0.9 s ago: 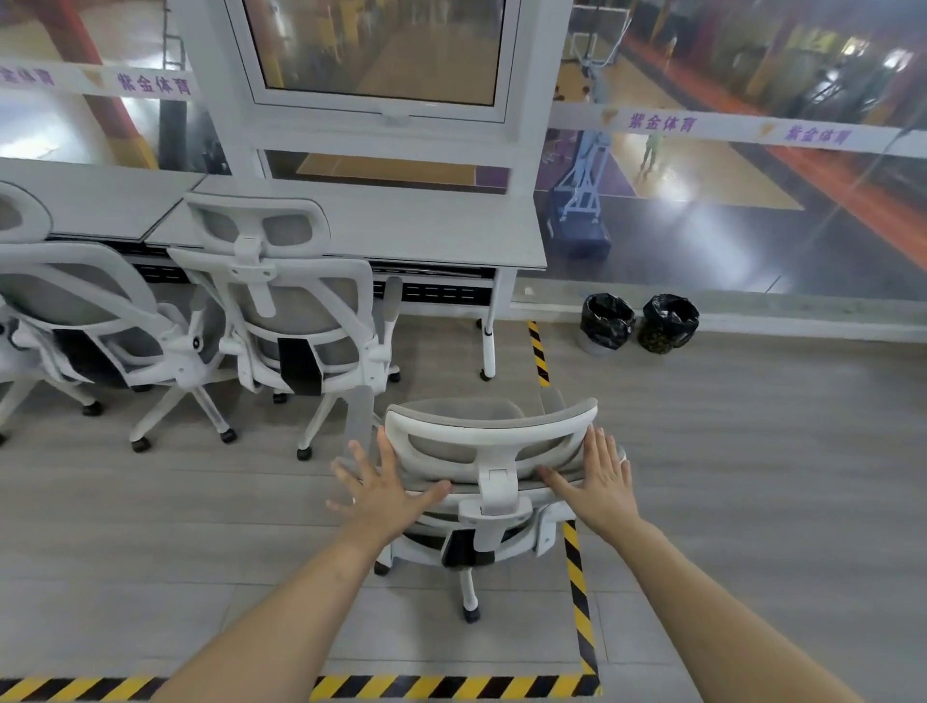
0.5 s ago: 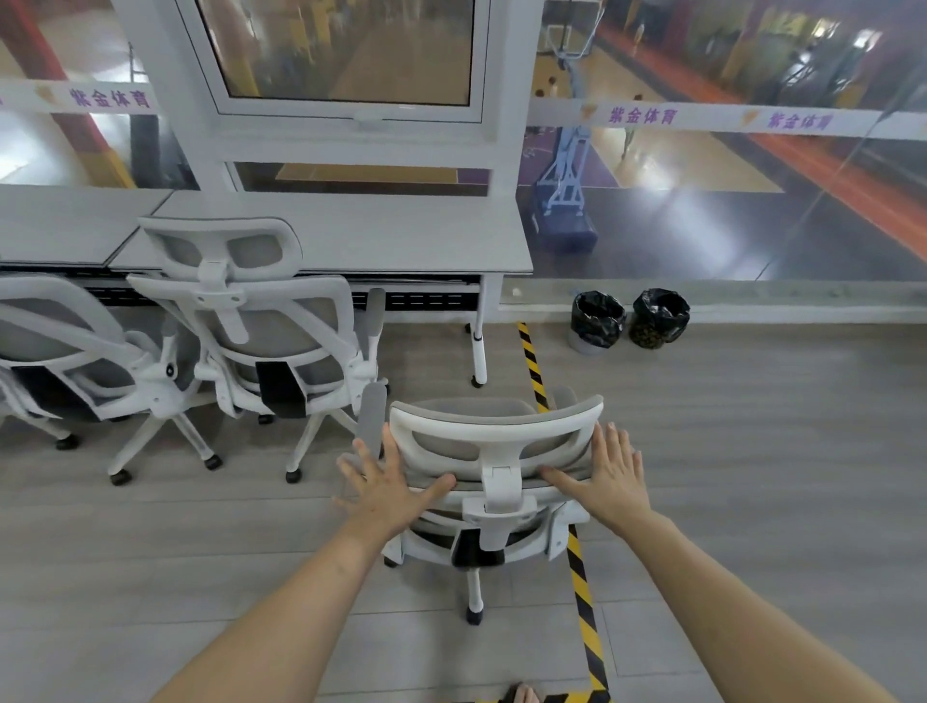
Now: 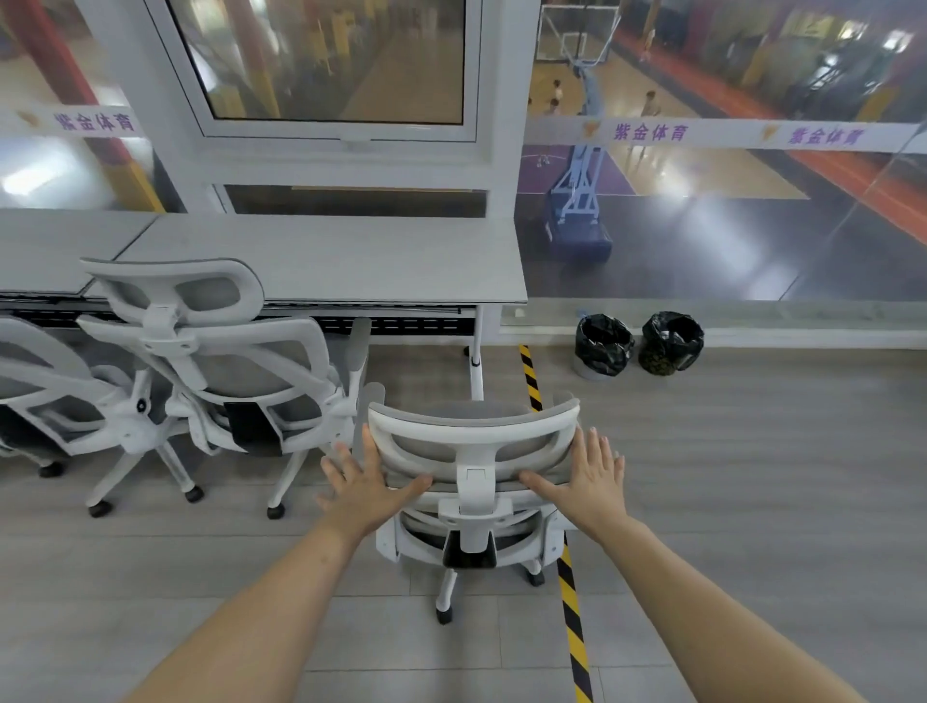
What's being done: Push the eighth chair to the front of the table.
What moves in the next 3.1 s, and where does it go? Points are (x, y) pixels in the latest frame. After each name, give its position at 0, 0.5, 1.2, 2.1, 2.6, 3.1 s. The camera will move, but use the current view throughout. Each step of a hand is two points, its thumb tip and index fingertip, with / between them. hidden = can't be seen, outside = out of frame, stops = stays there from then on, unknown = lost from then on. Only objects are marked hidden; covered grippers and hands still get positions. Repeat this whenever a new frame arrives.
white office chair with grey mesh and headrest: (472, 486) (472, 405) (467, 347) (484, 331) stops
left hand: (436, 476)/(363, 424) (439, 395)/(376, 358) (440, 339)/(386, 310) (458, 320)/(405, 289) (458, 322)/(405, 293) (451, 320)/(403, 296)
right hand: (525, 469)/(579, 423) (518, 390)/(563, 358) (508, 333)/(549, 311) (525, 321)/(562, 298) stops

